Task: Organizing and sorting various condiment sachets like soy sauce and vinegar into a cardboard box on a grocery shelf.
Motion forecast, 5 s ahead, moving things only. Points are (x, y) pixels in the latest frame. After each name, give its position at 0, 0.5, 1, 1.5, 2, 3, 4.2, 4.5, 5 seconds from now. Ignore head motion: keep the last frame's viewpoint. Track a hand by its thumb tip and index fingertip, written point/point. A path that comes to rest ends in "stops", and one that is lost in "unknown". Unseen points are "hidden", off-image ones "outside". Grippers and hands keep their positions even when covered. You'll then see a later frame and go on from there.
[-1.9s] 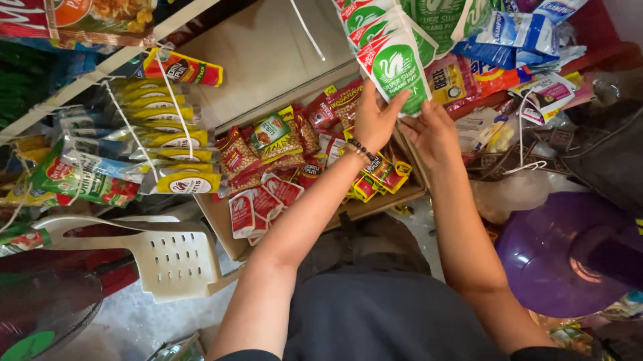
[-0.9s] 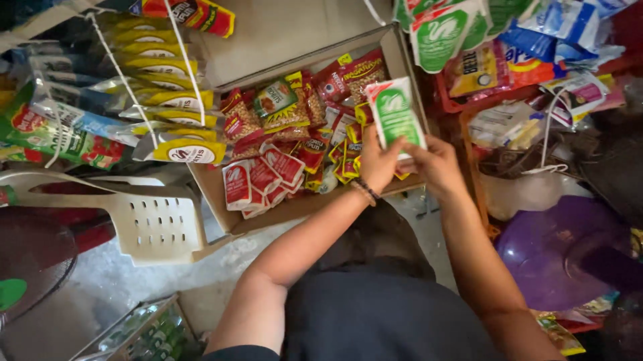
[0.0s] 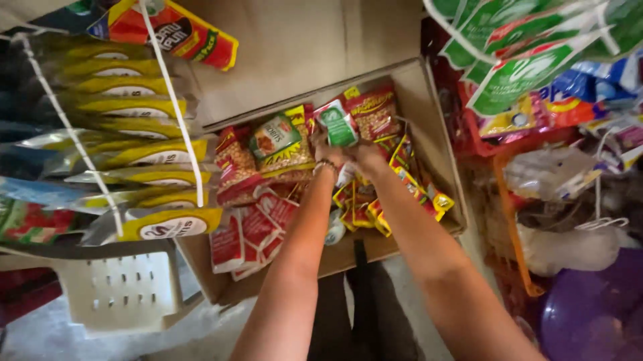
green and white vinegar sachet: (337, 124) (310, 125) (310, 125) (310, 125) (310, 125) hidden hidden hidden hidden
green and white vinegar sachet: (517, 76) (517, 76) (436, 103) (451, 148) (509, 208) (322, 116) (334, 156) stops
green and white vinegar sachet: hidden hidden hidden hidden (435, 62) (435, 62) (479, 77) (488, 93) (522, 117)
left hand: (339, 137)/(333, 124) (374, 117)/(367, 105) (418, 94)/(400, 71) (443, 117)/(429, 90) (478, 155)/(463, 113) (332, 138)/(325, 120) (429, 76)/(419, 54) (442, 71)/(433, 52) (467, 60)/(449, 70)
right hand: (345, 146)/(343, 142) (399, 117)/(399, 101) (434, 109)/(436, 83) (454, 127)/(460, 116) (498, 156)/(507, 143) (344, 137)/(351, 129) (444, 89)/(514, 49) (451, 101)/(520, 31) (457, 113)/(510, 44)

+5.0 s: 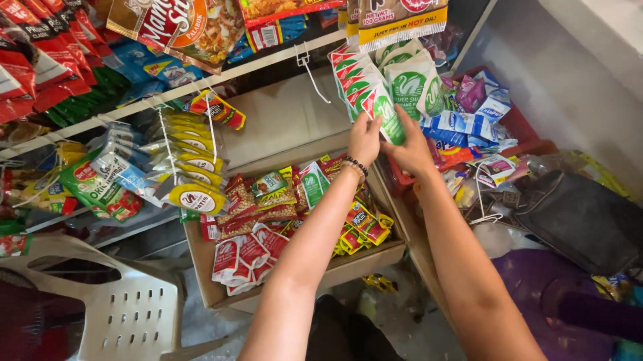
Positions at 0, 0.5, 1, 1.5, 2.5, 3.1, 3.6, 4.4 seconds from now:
green and white vinegar sachet: (385, 115) (393, 115) (390, 125) (387, 134) (326, 184) (315, 178) stops
green and white vinegar sachet: hidden hidden (365, 93) (365, 93) (365, 93) (365, 93) (375, 101) (365, 112)
left hand: (381, 116)/(374, 124) (385, 116)/(383, 122) (380, 103)/(388, 97) (378, 113)/(389, 105) (333, 203)/(331, 196) (353, 182)/(350, 183) (387, 137)/(379, 127) (393, 132)/(388, 124)
right hand: (382, 145)/(398, 105) (398, 147)/(415, 105) (395, 158)/(415, 116) (392, 169)/(413, 130) (334, 210)/(332, 207) (351, 178)/(353, 167) (397, 143)/(397, 130) (390, 148)/(392, 152)

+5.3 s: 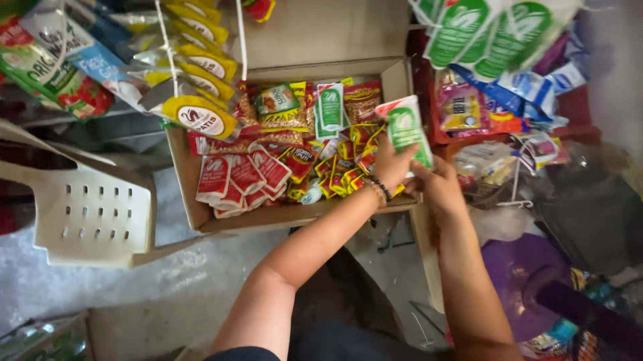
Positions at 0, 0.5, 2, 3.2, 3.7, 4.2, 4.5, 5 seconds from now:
green and white vinegar sachet: (406, 132) (339, 121) (325, 122) (325, 122) (325, 122) (325, 122) hidden hidden
green and white vinegar sachet: (457, 30) (457, 30) (439, 46) (490, 124) (393, 153) (334, 141) (332, 115) (315, 110)
left hand: (417, 144)/(410, 133) (344, 142)/(339, 130) (418, 61)/(400, 39) (472, 136)/(464, 109) (399, 167)/(397, 153) (344, 151)/(343, 150) (336, 139)/(336, 137) (369, 125)/(373, 125)
right hand: (417, 162)/(413, 160) (352, 142)/(349, 145) (422, 76)/(447, 47) (467, 151)/(487, 135) (403, 178)/(415, 163) (343, 159)/(353, 152) (346, 150)/(354, 145) (371, 132)/(374, 126)

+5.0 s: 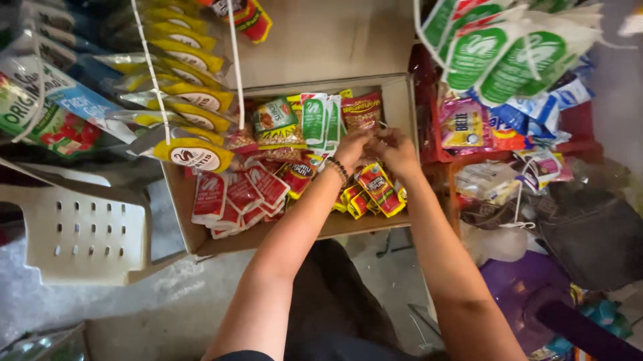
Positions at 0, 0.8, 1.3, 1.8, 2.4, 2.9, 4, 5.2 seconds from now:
green and white vinegar sachet: (474, 56) (486, 24) (488, 49) (509, 103) (466, 166) (346, 166) (313, 117) (313, 117)
green and white vinegar sachet: hidden hidden hidden (471, 54) (471, 54) (471, 54) (471, 54) (458, 44)
left hand: (370, 133)/(375, 132) (444, 40)/(430, 31) (457, 62)/(456, 51) (475, 104)/(460, 92) (458, 172)/(446, 158) (356, 175)/(361, 166) (327, 147)/(331, 148) (431, 53)/(424, 42)
right hand: (373, 142)/(376, 135) (449, 54)/(487, 35) (454, 77)/(458, 63) (488, 118)/(485, 109) (467, 182)/(466, 174) (357, 178)/(358, 180) (340, 161)/(348, 142) (441, 67)/(462, 35)

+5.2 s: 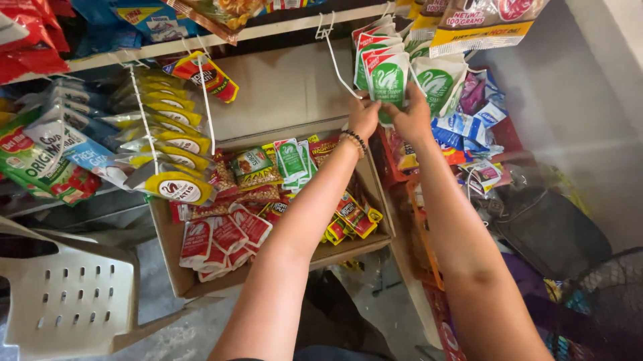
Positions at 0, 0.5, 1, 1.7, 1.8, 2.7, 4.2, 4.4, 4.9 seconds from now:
green and white vinegar sachet: (388, 84) (403, 118) (415, 152) (320, 193) (311, 193) (284, 163) stops
green and white vinegar sachet: hidden (380, 84) (380, 84) (380, 84) (380, 84) (380, 84) (400, 75) (402, 99) (421, 145)
left hand: (379, 100)/(372, 93) (400, 122)/(394, 117) (424, 168)/(413, 150) (330, 207)/(320, 188) (321, 206)/(312, 191) (324, 178)/(325, 171) (391, 80)/(386, 89) (395, 90)/(390, 103) (408, 112)/(405, 132)
right hand: (386, 107)/(396, 82) (407, 127)/(412, 123) (424, 164)/(428, 165) (329, 199)/(333, 202) (320, 200)/(325, 201) (322, 176)/(327, 172) (394, 108)/(384, 91) (402, 115)/(406, 98) (435, 135)/(421, 136)

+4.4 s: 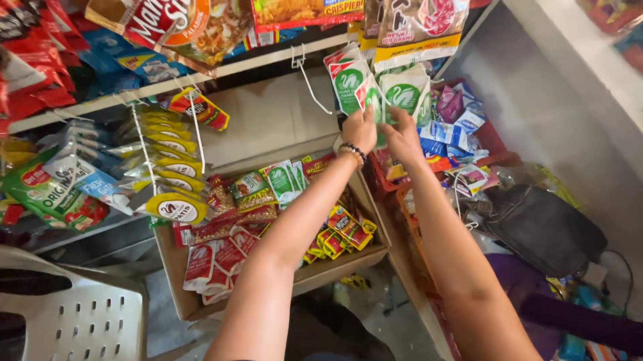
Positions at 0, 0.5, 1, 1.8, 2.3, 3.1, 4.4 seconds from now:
green and white vinegar sachet: (372, 108) (391, 143) (350, 201) (274, 204) (271, 189) (269, 184) (269, 184)
green and white vinegar sachet: (349, 85) (349, 85) (349, 85) (349, 85) (349, 85) (334, 85) (349, 126)
left hand: (372, 106)/(370, 119) (385, 123)/(386, 143) (352, 186)/(364, 191) (285, 210)/(283, 204) (278, 209)/(279, 207) (344, 124)/(341, 110) (374, 150)/(361, 140)
right hand: (381, 127)/(384, 112) (413, 142)/(400, 144) (376, 201)/(373, 199) (291, 215)/(293, 211) (297, 208)/(298, 203) (346, 120)/(361, 99) (376, 138)/(371, 143)

